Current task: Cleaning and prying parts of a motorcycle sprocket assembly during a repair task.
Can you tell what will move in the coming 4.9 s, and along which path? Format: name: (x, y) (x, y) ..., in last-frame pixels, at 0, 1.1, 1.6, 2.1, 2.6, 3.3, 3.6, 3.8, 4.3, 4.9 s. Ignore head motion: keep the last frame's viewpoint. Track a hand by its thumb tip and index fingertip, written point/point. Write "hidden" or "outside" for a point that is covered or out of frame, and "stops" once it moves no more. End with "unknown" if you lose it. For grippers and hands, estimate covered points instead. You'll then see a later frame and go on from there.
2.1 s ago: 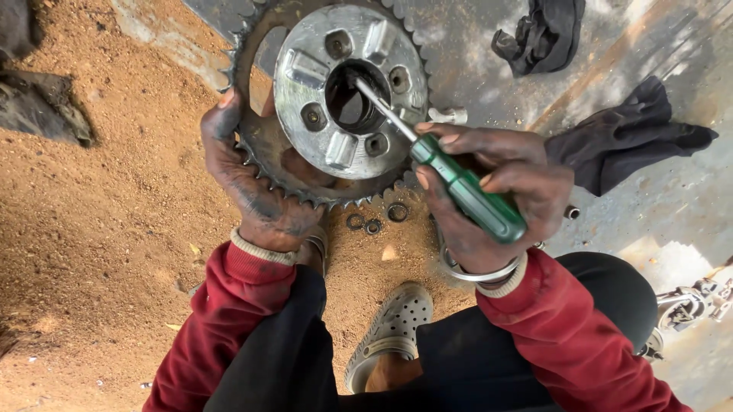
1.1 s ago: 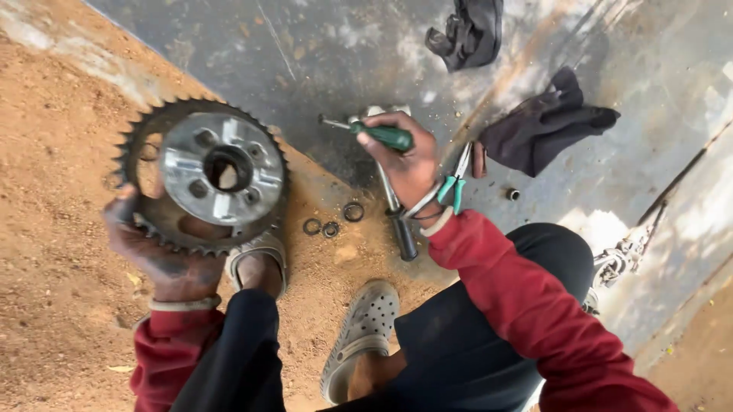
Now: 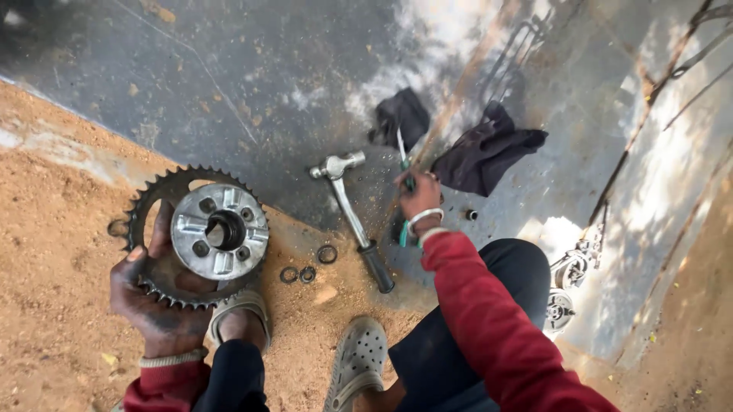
toothed sprocket with silver hub: (197, 237) (216, 223) (206, 214) (223, 202) (220, 199) (212, 196) (202, 192) (210, 195) (223, 200) (202, 183)
green-handled screwdriver: (405, 166) (399, 206) (316, 219) (322, 213) (315, 215) (313, 233) (325, 213) (324, 224) (329, 234) (334, 225)
small crumpled black rag: (400, 119) (393, 138) (346, 135) stops
left hand: (128, 254)/(174, 203) (153, 250)/(161, 225) (119, 229)/(183, 175) (163, 230)/(202, 180) (164, 224)/(207, 161) (147, 226)/(192, 164) (124, 231)/(176, 159) (153, 245)/(194, 160) (176, 246)/(199, 192) (151, 225)/(187, 149)
right hand: (406, 183)/(403, 176) (399, 222)/(400, 222) (330, 230)/(322, 205) (332, 224)/(324, 201) (337, 229)/(323, 214) (330, 247)/(316, 228) (333, 231)/(327, 211) (336, 244)/(329, 226) (335, 247)/(330, 229) (335, 235)/(334, 217)

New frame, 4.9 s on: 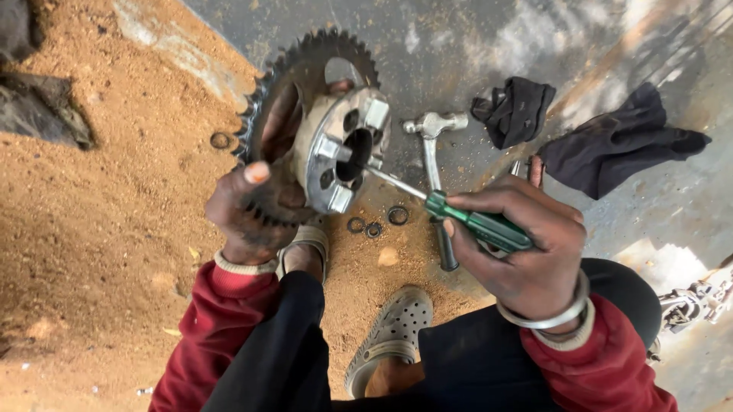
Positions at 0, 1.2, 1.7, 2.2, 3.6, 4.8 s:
toothed sprocket with silver hub: (314, 130) (329, 140) (339, 154) (341, 158) (345, 162) (340, 158)
green-handled screwdriver: (444, 207) (418, 185) (411, 190) (417, 198) (427, 208) (433, 209)
left hand: (260, 172)/(303, 87) (245, 130)/(306, 105) (246, 130)/(290, 111) (251, 131)/(296, 113) (250, 144)/(326, 121) (242, 138)/(323, 114)
right hand: (442, 219)/(447, 198) (424, 201)/(431, 183) (432, 206)/(431, 197) (434, 217)/(436, 207) (440, 223)/(438, 194) (448, 223)/(446, 197)

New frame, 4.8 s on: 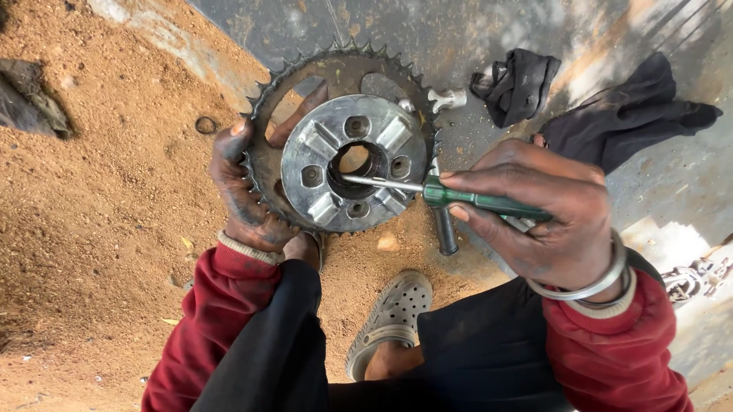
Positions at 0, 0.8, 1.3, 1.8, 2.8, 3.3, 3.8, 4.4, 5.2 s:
toothed sprocket with silver hub: (341, 140) (313, 111) (318, 113) (321, 113) (322, 120) (318, 119) (323, 120) (333, 123) (343, 121)
green-handled screwdriver: (440, 193) (429, 162) (448, 164) (454, 150) (455, 154) (446, 153) (452, 148) (558, 97) (499, 170)
small crumpled black rag: (515, 87) (515, 87) (515, 87) (515, 87) (515, 87) (515, 87) (515, 87) (515, 87) (550, 108)
left hand: (236, 121)/(322, 93) (237, 127)/(285, 66) (245, 124)/(289, 66) (248, 122)/(295, 63) (259, 129)/(296, 88) (254, 122)/(296, 68) (251, 112)/(309, 66) (261, 112)/(315, 71) (274, 110)/(323, 66)
right hand: (456, 208)/(454, 180) (438, 178)/(445, 149) (460, 170)/(464, 152) (465, 159)/(473, 138) (466, 165)/(472, 146) (455, 163)/(466, 142) (466, 163)/(480, 142) (542, 120)/(570, 103) (495, 178)/(487, 172)

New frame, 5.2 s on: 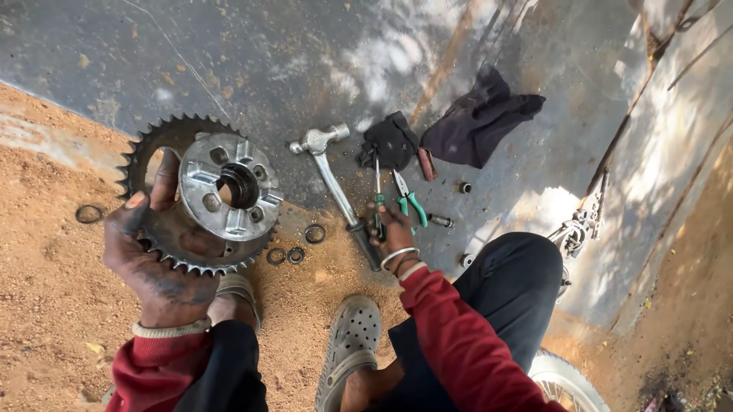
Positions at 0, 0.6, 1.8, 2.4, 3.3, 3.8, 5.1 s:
toothed sprocket with silver hub: (202, 195) (214, 200) (217, 207) (198, 213) (186, 174) (184, 181) (171, 178)
green-handled screwdriver: (379, 199) (382, 118) stops
large dark purple cloth: (479, 120) (479, 120) (508, 86) (468, 45) (275, 132) (353, 235) (353, 246)
small crumpled black rag: (388, 142) (303, 164) stops
left hand: (123, 201)/(170, 154) (134, 194)/(198, 150) (135, 210)/(188, 169) (96, 229)/(158, 171) (156, 180)/(192, 149) (153, 212)/(176, 146) (113, 217)/(153, 131)
right hand: (383, 207)/(375, 205) (440, 145)/(448, 137) (576, 58)/(537, 51) (545, 79)/(580, 39) (298, 156)/(265, 161) (269, 253)/(223, 195) (362, 179)/(313, 171)

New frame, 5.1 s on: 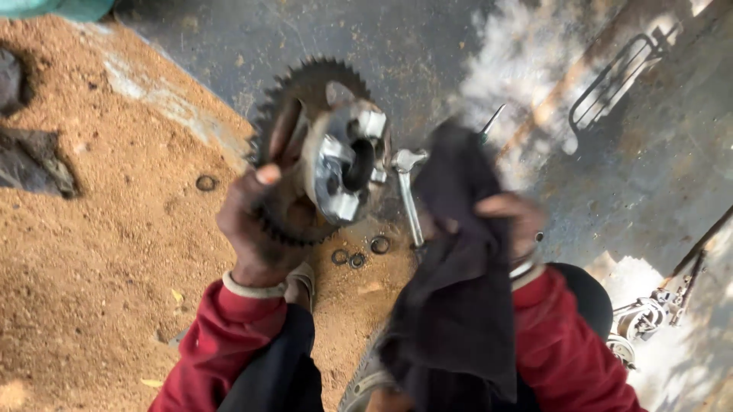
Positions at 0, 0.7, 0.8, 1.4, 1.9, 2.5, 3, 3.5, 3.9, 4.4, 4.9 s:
toothed sprocket with silver hub: (321, 152) (321, 162) (332, 165) (332, 167) (349, 166) (331, 161) (330, 158) (345, 166) (329, 161) (330, 155) (341, 156)
large dark purple cloth: (458, 263) (438, 175) (425, 159) (404, 195) (418, 174) (391, 199) (418, 146) (399, 145) (401, 167) (388, 170) (379, 183)
left hand: (275, 174)/(313, 106) (272, 175)/(290, 164) (301, 187)/(327, 140) (309, 197)/(330, 127) (333, 201)/(345, 134) (323, 209)/(333, 117) (314, 200)/(325, 119) (335, 208)/(332, 121) (304, 198)/(330, 146) (305, 194)/(321, 124) (341, 214)/(331, 132)
right hand: (481, 200)/(432, 179) (410, 199)/(406, 175) (382, 209)/(380, 188) (423, 186)/(414, 174) (375, 184)/(361, 169) (429, 187)/(410, 165) (412, 192)/(412, 174) (379, 199)/(377, 174) (421, 170)/(405, 148) (409, 193)/(384, 171) (411, 181)/(369, 153)

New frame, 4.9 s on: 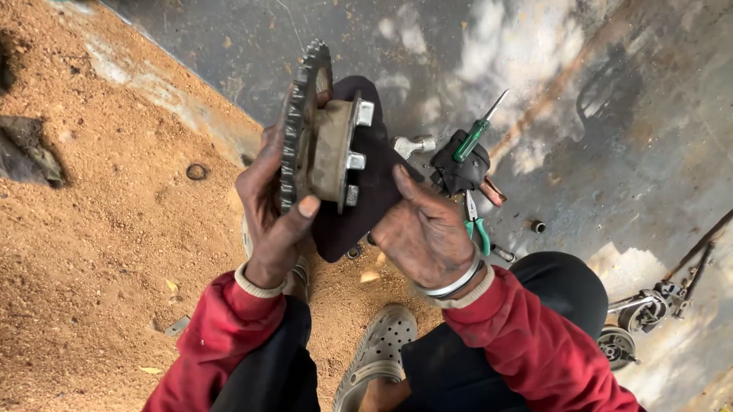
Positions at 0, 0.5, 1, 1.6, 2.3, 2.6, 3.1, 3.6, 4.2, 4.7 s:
toothed sprocket with silver hub: (321, 143) (304, 143) (302, 146) (307, 150) (301, 142) (298, 144) (312, 154) (314, 149) stops
large dark purple cloth: (366, 169) (375, 145) (425, 168) (406, 148) (451, 151) (420, 125) (381, 170) (386, 166) (450, 146) (412, 160)
left hand: (321, 207)/(311, 117) (281, 187)/(297, 114) (232, 164)/(279, 99) (287, 187)/(295, 108) (255, 192)/(281, 121) (269, 194)/(292, 118) (293, 211)/(297, 116) (295, 189)/(306, 120) (245, 156)/(286, 119) (242, 153)/(293, 97)
right hand: (399, 167)/(356, 138) (367, 187)/(361, 182) (484, 156)/(469, 131) (356, 174)/(347, 141) (483, 179)/(438, 150) (393, 198)/(391, 161) (368, 209)/(350, 177) (372, 190)/(363, 152) (478, 157)/(440, 154) (374, 184)/(364, 171)

